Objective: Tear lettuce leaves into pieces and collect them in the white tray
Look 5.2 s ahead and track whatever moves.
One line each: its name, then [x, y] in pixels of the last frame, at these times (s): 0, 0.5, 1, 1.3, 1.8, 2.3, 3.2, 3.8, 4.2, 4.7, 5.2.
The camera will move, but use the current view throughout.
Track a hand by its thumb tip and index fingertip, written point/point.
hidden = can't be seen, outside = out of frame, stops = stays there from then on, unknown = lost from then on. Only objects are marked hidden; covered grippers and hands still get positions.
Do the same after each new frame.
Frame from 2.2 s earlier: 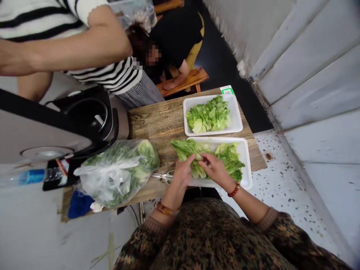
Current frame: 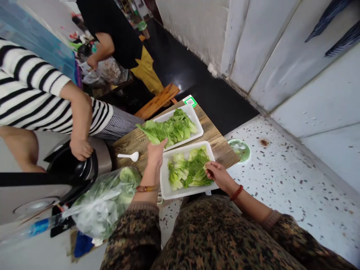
bunch of lettuce leaves: [154, 133] [158, 134] [162, 135] [162, 135] hidden hidden hidden hidden hidden hidden hidden
bunch of lettuce leaves: hidden hidden hidden hidden [195, 172] [179, 170] [175, 167] [158, 172] [156, 176] [159, 175] [170, 168]
right hand: [204, 165]/[207, 169] [239, 146]/[239, 146] [245, 143]/[247, 142] [207, 166]/[204, 165] [202, 173]/[199, 172] [190, 178]/[187, 172] [183, 170]/[187, 174] [190, 167]/[188, 168] [181, 171]/[178, 166] [185, 163]/[184, 164] [187, 168]/[184, 167]

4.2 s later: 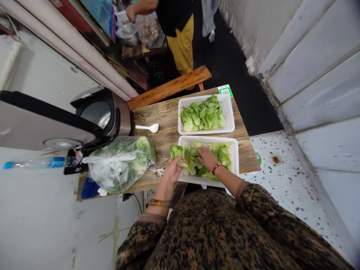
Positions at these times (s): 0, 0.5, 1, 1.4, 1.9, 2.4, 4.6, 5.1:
bunch of lettuce leaves: [178, 154] [180, 154] [195, 151] [200, 154] [205, 152] [203, 154] [192, 157] [195, 159]
left hand: [183, 156]/[180, 157] [184, 155]/[181, 155] [203, 153]/[202, 154] [210, 156]/[206, 151] [215, 156]/[208, 148] [220, 159]/[214, 155] [200, 161]/[198, 157] [208, 164]/[205, 156]
right hand: [199, 157]/[196, 152] [209, 151]/[206, 152] [213, 156]/[208, 155] [214, 156]/[209, 153] [214, 163]/[219, 164] [218, 164]/[220, 169] [226, 151]/[223, 153] [218, 160]/[217, 156]

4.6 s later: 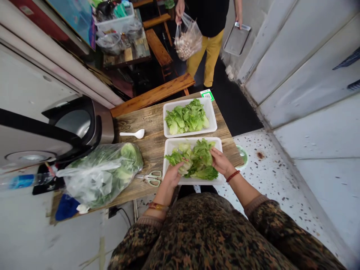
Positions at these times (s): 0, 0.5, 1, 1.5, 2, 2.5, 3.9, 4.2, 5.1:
bunch of lettuce leaves: [178, 159] [180, 159] [182, 156] [179, 157] [176, 160] [184, 157] hidden [199, 116] [201, 116]
dark green lettuce leaf: [204, 151] [200, 155] [260, 148] hidden hidden hidden hidden hidden hidden
left hand: [186, 162]/[184, 158] [192, 163]/[190, 156] [193, 159]/[192, 154] [189, 156]/[187, 152] [183, 160]/[182, 157] [194, 159]/[192, 153] unknown
right hand: [209, 149]/[207, 152] [201, 158]/[201, 155] [261, 149]/[260, 147] [229, 153]/[226, 150] [204, 158]/[202, 157] [210, 147]/[211, 146] [212, 154]/[210, 152] [205, 134]/[203, 125] [204, 149]/[200, 148]

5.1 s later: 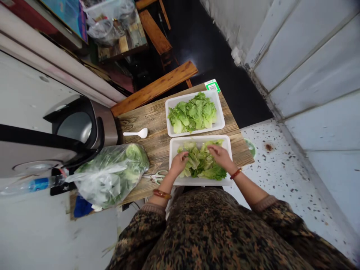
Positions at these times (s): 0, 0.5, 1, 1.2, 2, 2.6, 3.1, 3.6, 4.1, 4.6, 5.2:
bunch of pale lettuce leaves: hidden hidden [205, 157] [206, 160] [197, 162] [174, 167] [169, 170] [187, 166] [169, 164] [166, 165] [188, 160]
left hand: [188, 158]/[190, 153] [190, 158]/[192, 158] [209, 160]/[204, 158] [215, 166]/[212, 163] [207, 162]/[202, 160] [179, 163]/[175, 158] [172, 165]/[170, 162] [188, 164]/[189, 161] [173, 160]/[171, 159] [169, 160]/[168, 159] [189, 161]/[185, 159]
right hand: [211, 149]/[207, 147] [213, 162]/[209, 161] [213, 153]/[209, 154] [212, 157]/[212, 161] [260, 144]/[253, 143] [217, 159]/[211, 155] [192, 170]/[191, 172] [190, 171]/[191, 169] [192, 166]/[188, 166] [189, 168]/[189, 170] [203, 164]/[199, 163]

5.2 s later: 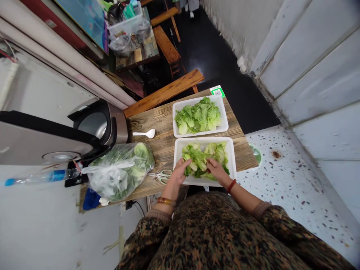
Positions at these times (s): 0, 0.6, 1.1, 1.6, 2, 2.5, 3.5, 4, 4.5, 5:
bunch of pale lettuce leaves: [192, 159] [178, 162] [176, 165] [190, 161] [189, 162] [182, 164] [180, 167] [181, 168] [186, 165] [188, 164]
left hand: [193, 159]/[189, 157] [181, 161]/[177, 158] [181, 163]/[177, 161] [190, 161]/[187, 159] [190, 161]/[190, 158] [185, 163]/[183, 158] [182, 164]/[179, 161] [182, 166]/[180, 162] [187, 164]/[185, 160] [188, 164]/[185, 159]
right hand: [206, 163]/[203, 163] [203, 157]/[199, 157] [195, 155]/[193, 157] [203, 156]/[204, 159] [197, 164]/[197, 168] [194, 159]/[192, 159] [194, 155]/[191, 149] [197, 155]/[195, 154] [211, 155]/[212, 154] [205, 164]/[204, 163]

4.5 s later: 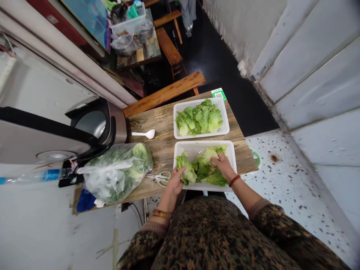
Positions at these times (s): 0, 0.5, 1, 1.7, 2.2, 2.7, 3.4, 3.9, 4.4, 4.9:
bunch of pale lettuce leaves: [186, 168] [188, 167] [183, 167] [194, 168] [183, 167] [185, 166] [190, 163] [194, 161] [198, 136] [201, 116]
left hand: [187, 167]/[185, 163] [188, 167]/[185, 161] [182, 165]/[180, 162] [193, 169]/[193, 161] [183, 166]/[181, 162] [184, 163]/[183, 160] [189, 161]/[187, 156] [194, 157]/[190, 153] unknown
right hand: [212, 158]/[212, 157] [205, 168]/[204, 166] [208, 161]/[206, 161] [207, 165]/[205, 163] [207, 154]/[202, 152] [206, 155]/[204, 155] [215, 158]/[213, 157] [212, 167]/[207, 165] [217, 166]/[213, 164] [216, 165]/[213, 164]

